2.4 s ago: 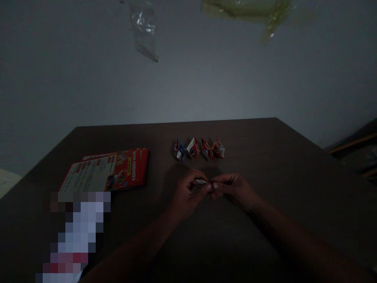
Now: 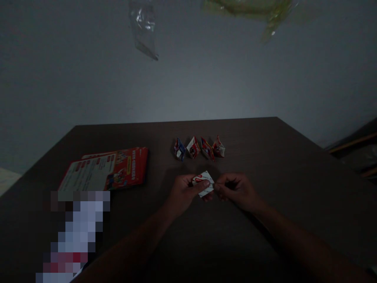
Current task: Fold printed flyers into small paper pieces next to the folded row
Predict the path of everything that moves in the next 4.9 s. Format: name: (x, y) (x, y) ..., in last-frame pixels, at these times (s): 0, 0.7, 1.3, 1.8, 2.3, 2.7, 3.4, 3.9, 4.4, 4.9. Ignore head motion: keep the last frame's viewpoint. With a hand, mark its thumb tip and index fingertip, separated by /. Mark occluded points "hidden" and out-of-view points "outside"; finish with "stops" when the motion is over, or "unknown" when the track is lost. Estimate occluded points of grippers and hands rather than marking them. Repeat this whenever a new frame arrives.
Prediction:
folded red and white flyer: (204, 184) (205, 187) (208, 188) (212, 187) (210, 189) (210, 188) (210, 186) (206, 184) (205, 184) (209, 183)
left hand: (210, 183)/(211, 187) (212, 187)/(211, 191) (214, 187)/(216, 189) (214, 205)/(214, 173) (218, 205)/(215, 180) (215, 197)/(215, 186) (208, 183)/(203, 181) (205, 179)/(198, 178) (205, 179)/(196, 178) (210, 181)/(213, 185)
right hand: (214, 187)/(218, 193) (214, 188)/(215, 195) (217, 186)/(218, 193) (219, 184)/(224, 189) (218, 186)/(221, 191) (218, 187)/(219, 192) (218, 189)/(217, 193) (212, 185)/(210, 188) (212, 183)/(210, 188) (216, 182)/(212, 185)

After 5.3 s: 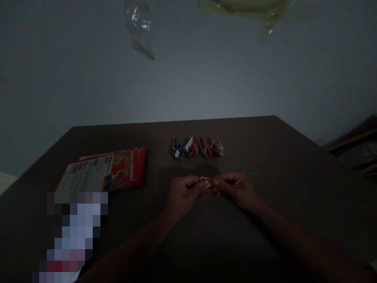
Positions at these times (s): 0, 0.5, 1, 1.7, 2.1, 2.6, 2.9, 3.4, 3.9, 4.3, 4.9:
folded red and white flyer: (206, 184) (208, 181) (208, 181) (205, 183) (206, 183) (208, 180) (208, 179) (207, 178) (208, 183) (208, 180) (209, 177)
left hand: (209, 182)/(210, 185) (210, 182)/(212, 194) (208, 180)/(211, 189) (203, 179)/(205, 188) (206, 181)/(207, 189) (208, 180)/(211, 190) (209, 181)/(209, 190) (202, 175)/(205, 187) (206, 181)/(205, 183) (204, 180)/(205, 179) (207, 186)/(209, 183)
right hand: (213, 182)/(212, 190) (216, 181)/(213, 185) (215, 180)/(213, 185) (211, 182)/(210, 188) (209, 183)/(208, 183) (213, 180)/(212, 183) (214, 180)/(212, 182) (214, 181)/(210, 177) (213, 179)/(210, 175) (214, 178)/(212, 175) (216, 186)/(214, 181)

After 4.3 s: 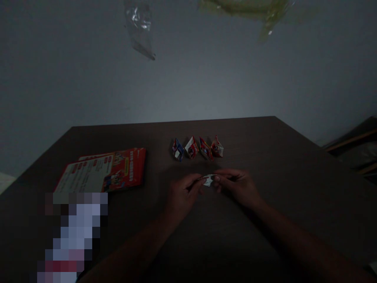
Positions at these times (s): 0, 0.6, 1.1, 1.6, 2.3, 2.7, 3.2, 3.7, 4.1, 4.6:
folded red and white flyer: (208, 181) (209, 177) (209, 175) (207, 180) (207, 187) (206, 193) (206, 191) (208, 187) (211, 191) (208, 182)
left hand: (204, 181)/(206, 179) (207, 187)/(209, 183) (204, 181)/(202, 181) (205, 181)/(208, 183) (210, 187)/(210, 197) (208, 185)/(212, 199) (205, 179)/(205, 195) (203, 179)/(205, 198) (210, 185)/(209, 202) (201, 178)/(204, 195)
right hand: (215, 179)/(212, 176) (216, 187)/(214, 182) (213, 180)/(213, 173) (210, 185)/(210, 177) (215, 191)/(212, 193) (216, 194)/(214, 198) (215, 192)/(214, 195) (215, 188)/(214, 193) (214, 187)/(211, 194) (213, 180)/(209, 184)

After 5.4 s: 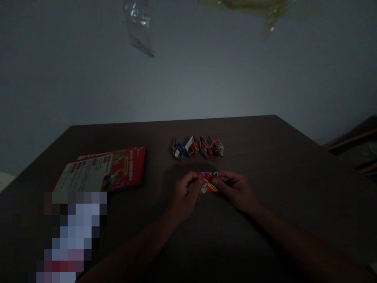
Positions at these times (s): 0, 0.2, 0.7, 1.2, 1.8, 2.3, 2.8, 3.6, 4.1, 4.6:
folded red and white flyer: (208, 182) (207, 184) (208, 187) (208, 190) (208, 191) (208, 188) (207, 184) (203, 174) (201, 171) (202, 171)
left hand: (203, 180)/(202, 187) (203, 180)/(204, 184) (206, 181)/(207, 183) (206, 181)/(208, 186) (206, 180)/(206, 186) (203, 177)/(203, 182) (198, 174)/(199, 178) (186, 169)/(189, 170) (181, 167)/(184, 169) (181, 167)/(183, 171)
right hand: (212, 182)/(210, 182) (210, 186)/(210, 186) (209, 184)/(209, 188) (209, 183)/(207, 186) (210, 183)/(206, 183) (212, 178)/(209, 182) (214, 175)/(212, 178) (220, 170)/(218, 171) (221, 168)/(220, 169) (222, 168)/(222, 170)

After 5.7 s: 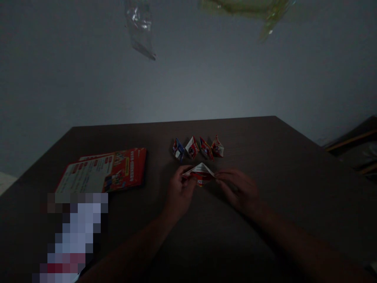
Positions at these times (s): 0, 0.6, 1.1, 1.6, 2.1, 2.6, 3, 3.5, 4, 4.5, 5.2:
folded red and white flyer: (200, 174) (194, 176) (208, 170) (208, 176) (206, 175) (205, 171) (204, 174) (203, 179) stops
left hand: (197, 176)/(196, 168) (190, 173)/(191, 167) (200, 176)/(196, 162) (197, 173)/(197, 168) (193, 170)/(195, 171) (186, 167)/(187, 171) (190, 170)/(190, 172) (188, 177)/(189, 180) (187, 179)/(196, 177) (199, 187)/(205, 176) (200, 183)/(203, 179)
right hand: (219, 183)/(213, 180) (212, 191)/(206, 190) (224, 171)/(223, 170) (221, 173)/(220, 173) (222, 172)/(222, 172) (224, 168)/(225, 170) (220, 169)/(225, 171) (219, 175)/(218, 176) (217, 176)/(218, 175) (216, 183)/(211, 179) (214, 182)/(209, 180)

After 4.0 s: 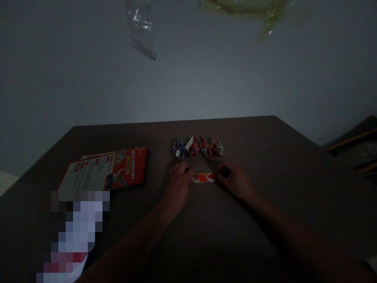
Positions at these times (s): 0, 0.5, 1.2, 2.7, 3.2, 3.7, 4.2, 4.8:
folded red and white flyer: (203, 178) (204, 178) (203, 179) (201, 183) (202, 181) (203, 184) (204, 184) (208, 185)
left hand: (187, 178)/(196, 176) (199, 185)/(204, 175) (200, 182)/(203, 178) (205, 186)/(207, 182) (203, 183)/(206, 179) (207, 186)/(210, 182) (207, 186)/(210, 184) (207, 188)/(211, 186)
right hand: (217, 174)/(217, 174) (216, 181)/(210, 177) (214, 181)/(209, 178) (216, 185)/(211, 182) (219, 183)/(214, 180) (218, 185)/(213, 183) (217, 186)/(212, 183) (214, 188)/(209, 186)

